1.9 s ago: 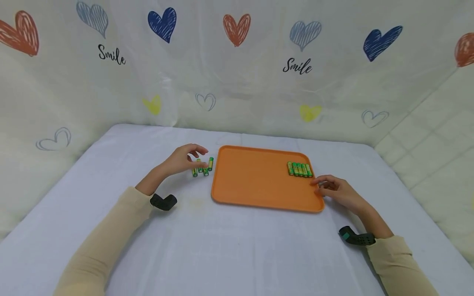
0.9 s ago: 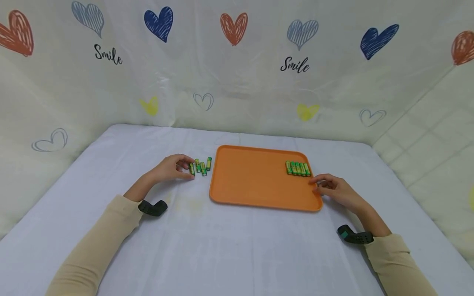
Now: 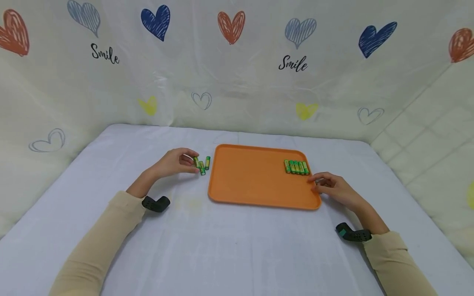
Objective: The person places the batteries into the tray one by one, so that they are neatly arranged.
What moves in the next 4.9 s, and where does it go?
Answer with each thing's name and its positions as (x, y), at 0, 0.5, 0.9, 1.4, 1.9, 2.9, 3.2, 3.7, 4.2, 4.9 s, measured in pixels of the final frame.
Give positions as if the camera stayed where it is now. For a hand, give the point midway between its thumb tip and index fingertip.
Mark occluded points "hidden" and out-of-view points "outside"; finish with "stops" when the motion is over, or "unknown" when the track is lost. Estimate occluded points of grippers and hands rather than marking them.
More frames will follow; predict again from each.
green and yellow battery: (196, 163) (214, 157) (228, 156) (245, 157) (262, 159) (280, 163) (283, 166) stops
left hand: (204, 164) (221, 158) (235, 158) (252, 158) (270, 160) (289, 165) (292, 167) (294, 167) (293, 166) (288, 163)

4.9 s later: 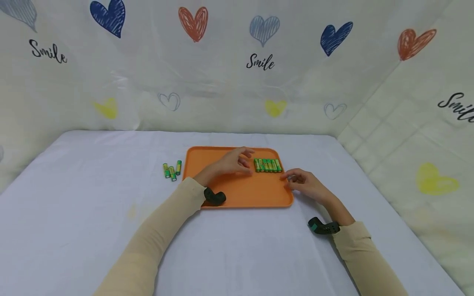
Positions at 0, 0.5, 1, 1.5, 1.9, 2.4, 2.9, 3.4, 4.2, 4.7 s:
green and yellow battery: (166, 170) (166, 170) (166, 170) (166, 170) (166, 170) (166, 170) (166, 170) (166, 169) (164, 160) (172, 155)
left hand: (260, 162) (251, 159) (235, 155) (212, 153) (194, 155) (179, 160) (175, 167) (174, 169) (172, 160) (180, 155)

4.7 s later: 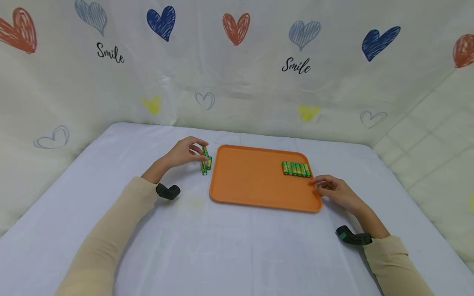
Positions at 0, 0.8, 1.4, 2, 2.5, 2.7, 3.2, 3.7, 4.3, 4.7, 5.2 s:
green and yellow battery: (205, 151) (226, 150) (248, 153) (266, 157) (279, 165) stops
left hand: (213, 152) (234, 151) (256, 154) (275, 159) (289, 166) (292, 168) (293, 168) (291, 165) (283, 167) (278, 167) (266, 162)

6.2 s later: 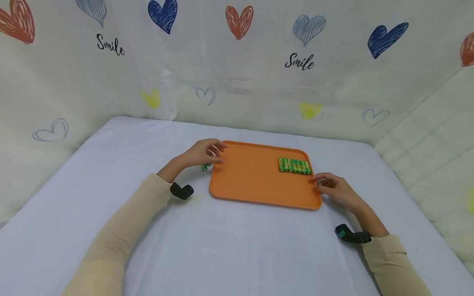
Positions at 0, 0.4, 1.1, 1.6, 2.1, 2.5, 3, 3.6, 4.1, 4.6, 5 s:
green and yellow battery: (204, 167) (204, 167) (204, 167) (203, 163) (206, 159) (213, 155) (230, 153) (248, 155) (262, 157) (271, 161) (277, 164)
left hand: (232, 155) (217, 155) (211, 163) (211, 163) (213, 159) (220, 156) (237, 155) (256, 157) (270, 158) (280, 163) (286, 165)

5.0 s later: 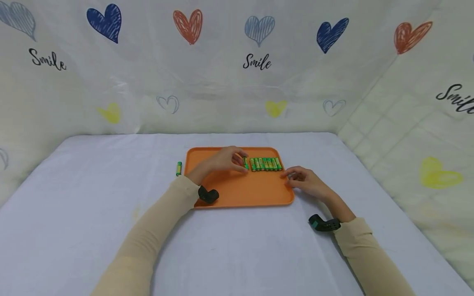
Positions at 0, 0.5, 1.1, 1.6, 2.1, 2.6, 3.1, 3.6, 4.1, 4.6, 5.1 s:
green and yellow battery: (179, 169) (179, 169) (179, 169) (179, 169) (179, 169) (179, 169) (179, 169) (179, 169) (178, 167) (177, 161) (189, 156)
left hand: (254, 164) (257, 165) (255, 164) (242, 163) (228, 160) (208, 158) (192, 159) (187, 163) (186, 168) (187, 162) (198, 157)

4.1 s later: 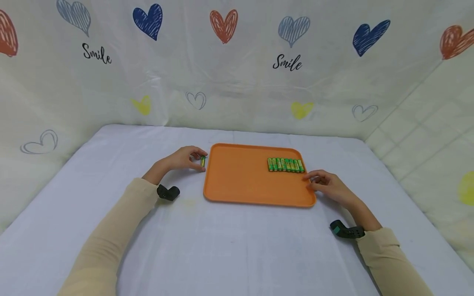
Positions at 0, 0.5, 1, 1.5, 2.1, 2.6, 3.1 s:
green and yellow battery: (203, 162) (203, 156) (215, 152) (228, 154) (244, 157) (258, 160) (265, 164)
left hand: (211, 163) (212, 157) (223, 153) (237, 156) (253, 159) (267, 163) (275, 166)

